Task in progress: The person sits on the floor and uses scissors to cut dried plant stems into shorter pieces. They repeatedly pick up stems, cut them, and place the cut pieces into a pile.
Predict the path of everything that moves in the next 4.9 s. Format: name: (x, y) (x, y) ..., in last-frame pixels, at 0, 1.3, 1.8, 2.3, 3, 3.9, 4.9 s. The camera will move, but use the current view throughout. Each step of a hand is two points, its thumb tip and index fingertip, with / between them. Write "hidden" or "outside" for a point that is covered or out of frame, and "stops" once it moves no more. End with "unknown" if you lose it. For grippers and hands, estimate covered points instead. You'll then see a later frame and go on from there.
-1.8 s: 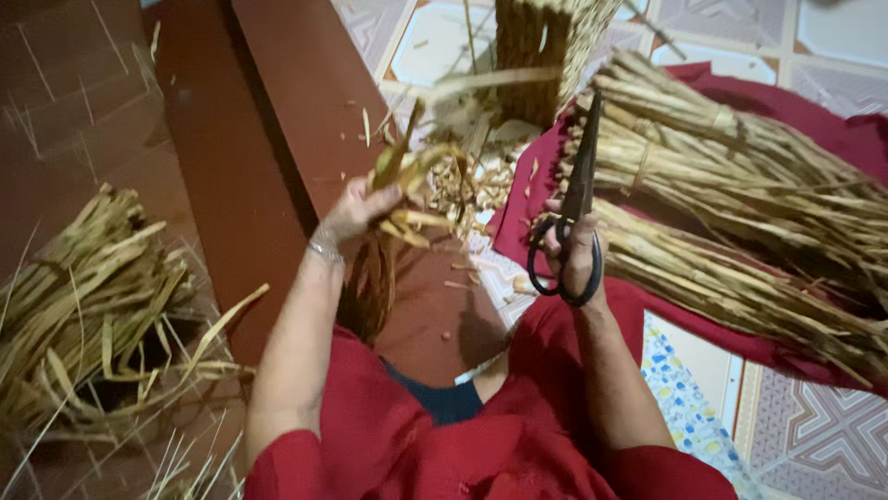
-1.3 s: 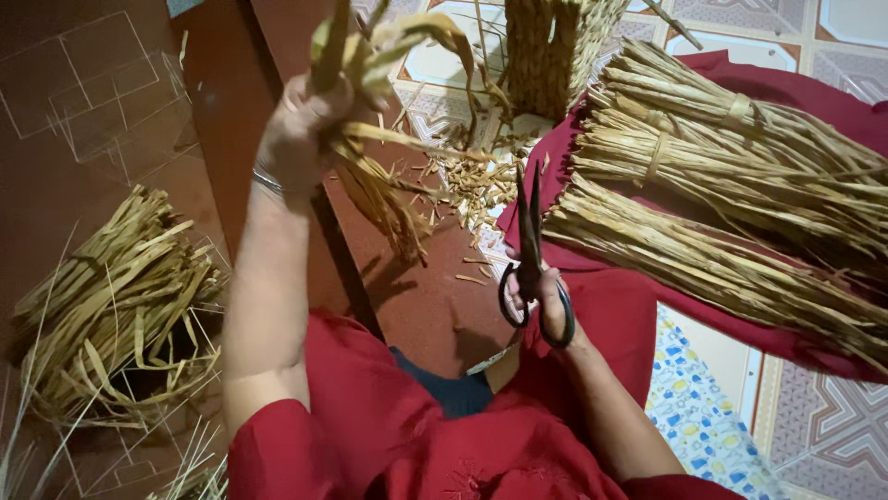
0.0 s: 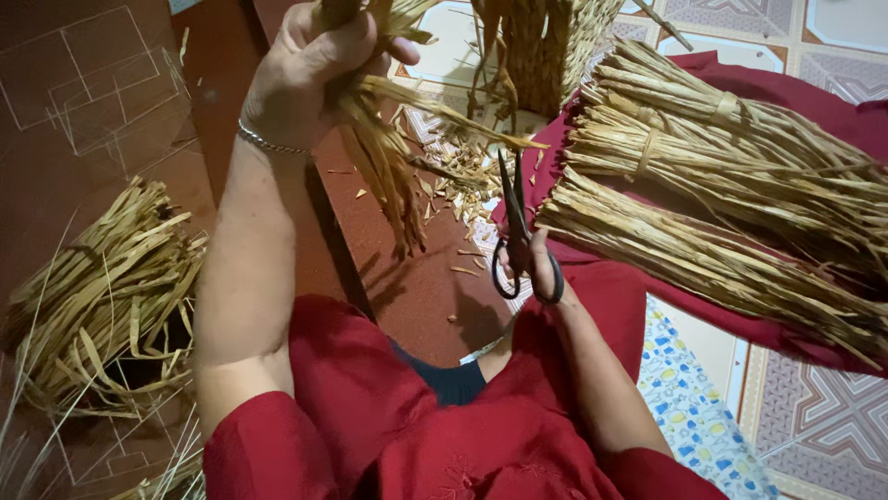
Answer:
black-handled scissors: (519, 233) (488, 185) (486, 195) (465, 258) (468, 247) stops
handful of dried stems: (361, 76) (388, 136) (385, 139) (402, 141) (590, 208) (727, 215) (712, 238)
left hand: (358, 32)/(377, 51) (387, 135)/(397, 143) (386, 137)/(400, 143) (435, 128)/(440, 119) (568, 256)/(575, 225) (573, 180)/(599, 159) (607, 207)/(622, 176)
right hand: (542, 226)/(500, 232) (471, 220)/(509, 167) (468, 204)/(496, 199) (470, 276)/(475, 245) (616, 180)/(594, 161) outside (846, 313)/(841, 322)

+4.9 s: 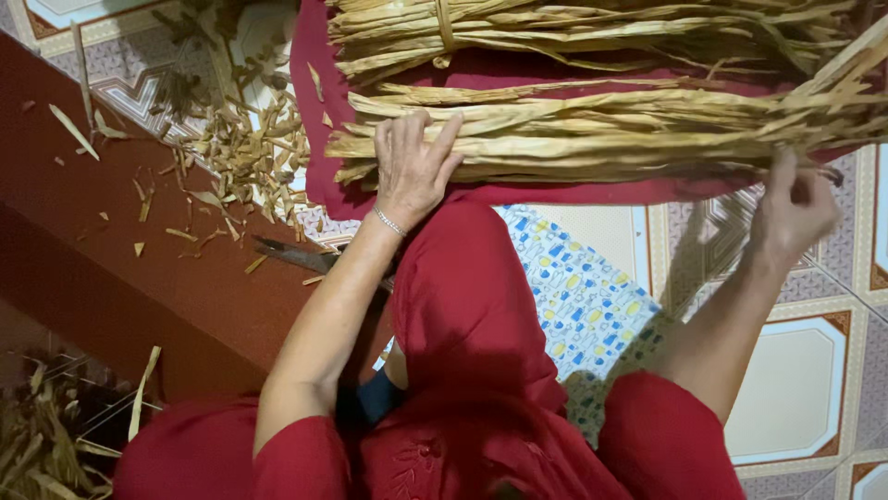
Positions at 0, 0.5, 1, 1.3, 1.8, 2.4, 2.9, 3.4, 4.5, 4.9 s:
large loose bundle of dried stems: (597, 156) (597, 156) (597, 156) (597, 156) (597, 156) (597, 156) (597, 156) (575, 147) (579, 140) (588, 134)
single dried stem strip: hidden hidden hidden hidden hidden hidden (323, 185) (315, 202) (346, 210) (350, 212)
left hand: (460, 156)/(458, 112) (451, 166)/(465, 150) (450, 165)/(470, 148) (456, 164)/(467, 145) (460, 174)/(475, 121) (372, 132)/(389, 125) (335, 190)/(333, 186) (321, 197)/(314, 192) (357, 202)/(366, 202) (356, 201)/(365, 201)
right hand: (788, 158)/(782, 166) (578, 129)/(583, 124) (530, 125)/(537, 122) (697, 66)/(695, 64) (672, 163)/(675, 156) (637, 129)/(655, 116) (474, 178)/(442, 91) (475, 168)/(451, 91) (471, 156)/(455, 103) (484, 135)/(466, 89)

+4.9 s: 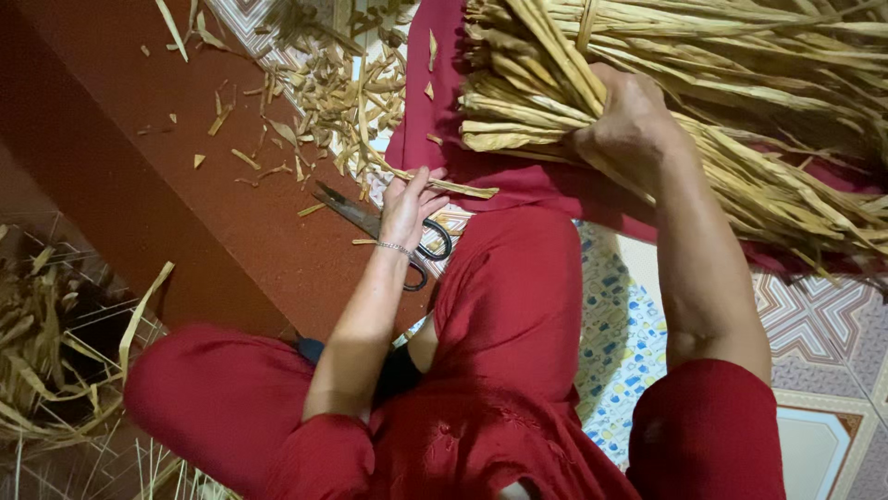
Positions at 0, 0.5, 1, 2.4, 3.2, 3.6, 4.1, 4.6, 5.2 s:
large loose bundle of dried stems: (687, 164) (659, 184) (662, 186) (667, 236) (735, 124) (694, 184) (691, 190) (667, 189) (661, 188)
single dried stem strip: (412, 176) (402, 170) (403, 171) hidden (458, 144) (425, 145) (441, 142) (463, 186) (475, 167)
left hand: (423, 167)/(430, 169) (423, 171)/(427, 168) (422, 167)/(428, 170) (455, 169)/(459, 173) (493, 127)/(501, 116) (512, 104)/(536, 79) (480, 130)/(494, 118) (489, 185)/(486, 166) (497, 176)/(499, 167)
right hand: (582, 137)/(576, 84) (555, 188)/(548, 130) (543, 186)/(541, 134) (583, 232)/(600, 181) (658, 142)/(675, 66) (551, 148)/(563, 84) (556, 139)/(562, 76) (516, 157)/(532, 87) (534, 89)/(534, 83)

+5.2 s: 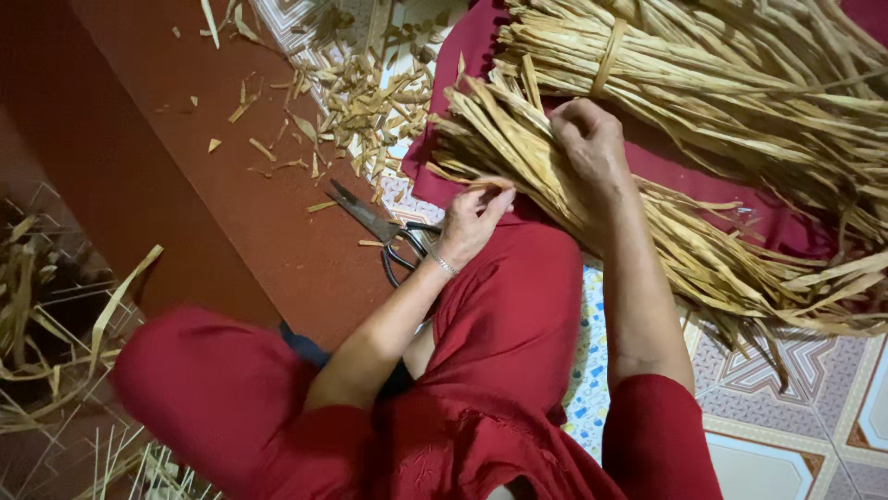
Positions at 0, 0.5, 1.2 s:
single dried stem strip: (488, 183) (526, 169) (572, 131)
left hand: (509, 195)/(511, 188) (542, 180)/(546, 167) (556, 146)/(555, 135)
right hand: (554, 121)/(554, 115) (574, 124)/(567, 114) (566, 138)/(570, 122)

